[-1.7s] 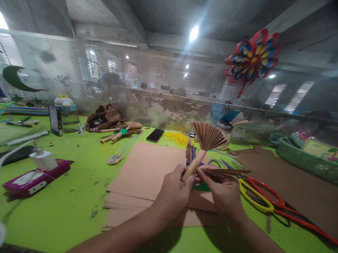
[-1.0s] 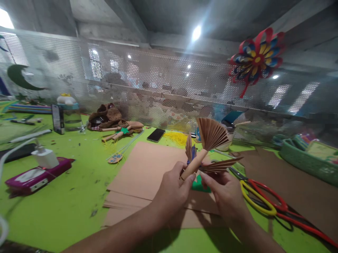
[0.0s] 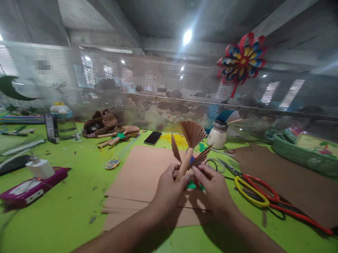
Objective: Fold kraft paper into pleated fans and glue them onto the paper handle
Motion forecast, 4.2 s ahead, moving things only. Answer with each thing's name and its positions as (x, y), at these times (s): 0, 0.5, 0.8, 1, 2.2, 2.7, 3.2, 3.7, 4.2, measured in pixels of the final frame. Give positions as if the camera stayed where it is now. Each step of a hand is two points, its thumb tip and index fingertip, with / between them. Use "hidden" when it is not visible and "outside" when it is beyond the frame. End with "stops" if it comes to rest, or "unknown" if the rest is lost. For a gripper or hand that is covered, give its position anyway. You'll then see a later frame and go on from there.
kraft paper handle with pleated fan top: (189, 155) (189, 156) (184, 152) (182, 150) (178, 150) (176, 147) (180, 147) (182, 146) (183, 146)
small pleated kraft paper fan: (201, 157) (210, 170) (223, 172) (227, 153) (187, 187) (184, 184) (186, 191) (181, 199) (182, 201)
blue hot glue gun: (192, 160) (192, 160) (192, 160) (192, 160) (192, 160) (190, 158) (210, 165) (215, 165) (216, 166)
left hand: (191, 174)/(187, 172) (191, 175)/(188, 176) (188, 169)/(185, 171) (187, 168)/(184, 170) (183, 169)/(180, 162) (177, 167)/(177, 161) (183, 169)/(184, 167) (187, 168)/(185, 168) (187, 169)/(188, 166)
right hand: (193, 168)/(191, 170) (193, 174)/(193, 174) (203, 173)/(202, 171) (211, 158)/(211, 159) (193, 176)/(183, 171) (195, 163)/(192, 159) (217, 171)/(207, 177) (220, 172)/(210, 181) (221, 173)/(213, 183)

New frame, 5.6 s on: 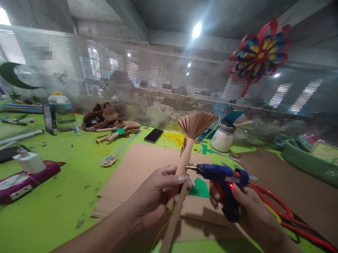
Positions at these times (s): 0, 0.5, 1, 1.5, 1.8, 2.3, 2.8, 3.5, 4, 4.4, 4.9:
kraft paper handle with pleated fan top: (187, 150) (189, 150) (190, 151) (190, 151) (189, 151) (187, 151) (170, 143) (180, 150) (190, 157) (198, 163) (199, 163)
small pleated kraft paper fan: (174, 218) (172, 218) (169, 219) (178, 220) (174, 220) (174, 216) (178, 184) (189, 202) (221, 165) stops
blue hot glue gun: (224, 179) (225, 179) (225, 182) (226, 179) (225, 181) (234, 170) (198, 156) (195, 157) stops
left hand: (189, 179)/(188, 177) (188, 180)/(189, 179) (189, 182)/(191, 179) (190, 183)/(191, 180) (189, 183)/(190, 179) (186, 180)/(190, 168) (176, 163)/(172, 166) (185, 175)/(185, 170) (192, 183)/(194, 178) (196, 189)/(199, 183) (190, 179)/(195, 188)
right hand: (231, 184)/(218, 195) (231, 187)/(219, 195) (231, 189)/(218, 195) (230, 187)/(217, 192) (228, 187)/(215, 193) (239, 176)/(225, 177) (201, 162)/(199, 161) (182, 203)/(178, 181) (205, 176)/(202, 174) (205, 178)/(203, 176) (204, 178)/(201, 177)

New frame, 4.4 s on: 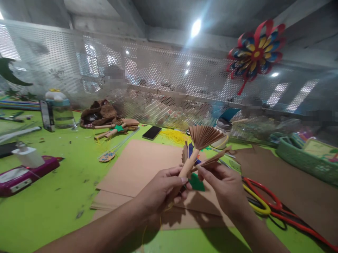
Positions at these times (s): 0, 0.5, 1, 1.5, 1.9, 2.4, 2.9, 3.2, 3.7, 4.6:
small pleated kraft paper fan: (213, 160) (214, 160) (215, 161) (213, 162) (213, 166) stops
left hand: (190, 181)/(194, 175) (186, 172)/(190, 181) (192, 179)/(195, 180) (192, 180)/(194, 179) (189, 177)/(190, 172) (187, 176)/(190, 172) (185, 176)/(189, 173) (184, 176)/(188, 171) (184, 177)/(188, 170) (181, 177)/(186, 176)

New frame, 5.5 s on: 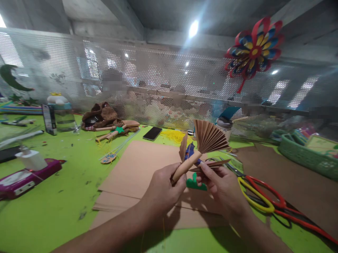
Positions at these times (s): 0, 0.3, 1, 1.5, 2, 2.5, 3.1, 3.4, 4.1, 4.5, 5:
kraft paper handle with pleated fan top: (194, 157) (194, 157) (194, 158) (194, 158) (194, 158) (193, 157) (194, 157) (194, 158) (189, 152) (191, 154) (186, 151)
small pleated kraft paper fan: (214, 164) (214, 164) (214, 165) (213, 165) (214, 165) (215, 165) (214, 165) (214, 165) (204, 160) (204, 160) (197, 153)
left hand: (184, 178)/(188, 180) (184, 176)/(190, 174) (185, 176)/(189, 175) (184, 179)/(188, 176) (185, 177)/(188, 178) (185, 176)/(188, 175) (185, 176)/(189, 175) (185, 176)/(189, 176) (182, 171)/(186, 166) (185, 174)/(185, 171) (187, 171)/(183, 169)
right hand: (203, 165)/(199, 165) (203, 165)/(199, 166) (203, 165)/(200, 166) (202, 165)/(199, 165) (202, 165)/(199, 166) (201, 166)/(199, 167) (202, 165)/(199, 166) (202, 165)/(199, 166) (194, 171)/(187, 168) (187, 173)/(182, 173) (185, 176)/(180, 176)

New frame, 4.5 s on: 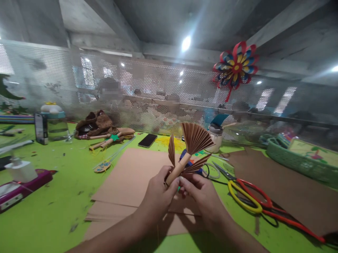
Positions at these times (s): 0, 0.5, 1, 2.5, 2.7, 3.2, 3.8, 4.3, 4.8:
kraft paper handle with pleated fan top: (185, 160) (180, 157) (172, 156) (172, 155) (173, 154) (170, 153) (180, 157) stops
small pleated kraft paper fan: (197, 165) (190, 158) (182, 156) (181, 153) (181, 152) (181, 152) (190, 158) stops
left hand: (179, 180)/(179, 176) (181, 176)/(177, 175) (177, 173)/(172, 176) (176, 170)/(178, 179) (176, 170)/(179, 179) (177, 171)/(176, 178) (187, 179)/(185, 183) stops
right hand: (181, 178)/(176, 179) (179, 181)/(175, 182) (176, 187)/(175, 193) (169, 193)/(165, 195) (170, 192)/(165, 196) (174, 188)/(175, 202) (197, 139)/(197, 140) (201, 137)/(202, 138) (209, 145)/(209, 148)

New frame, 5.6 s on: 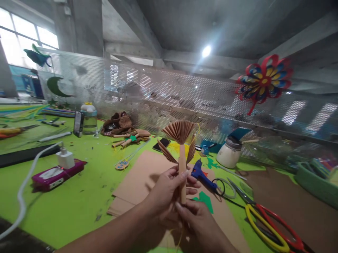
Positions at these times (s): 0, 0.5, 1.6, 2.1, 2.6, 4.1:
kraft paper handle with pleated fan top: (182, 153) (175, 150) (170, 154) (167, 157) (164, 160) (164, 160)
small pleated kraft paper fan: (191, 151) (182, 145) (176, 152) (173, 155) (169, 159) (169, 159)
left hand: (189, 170)/(190, 171) (181, 164)/(184, 163) (173, 162)/(171, 165) unknown
right hand: (176, 205)/(175, 218) (177, 206)/(175, 222) outside (185, 237)/(177, 241) (188, 223)/(184, 227) (207, 208)/(201, 184)

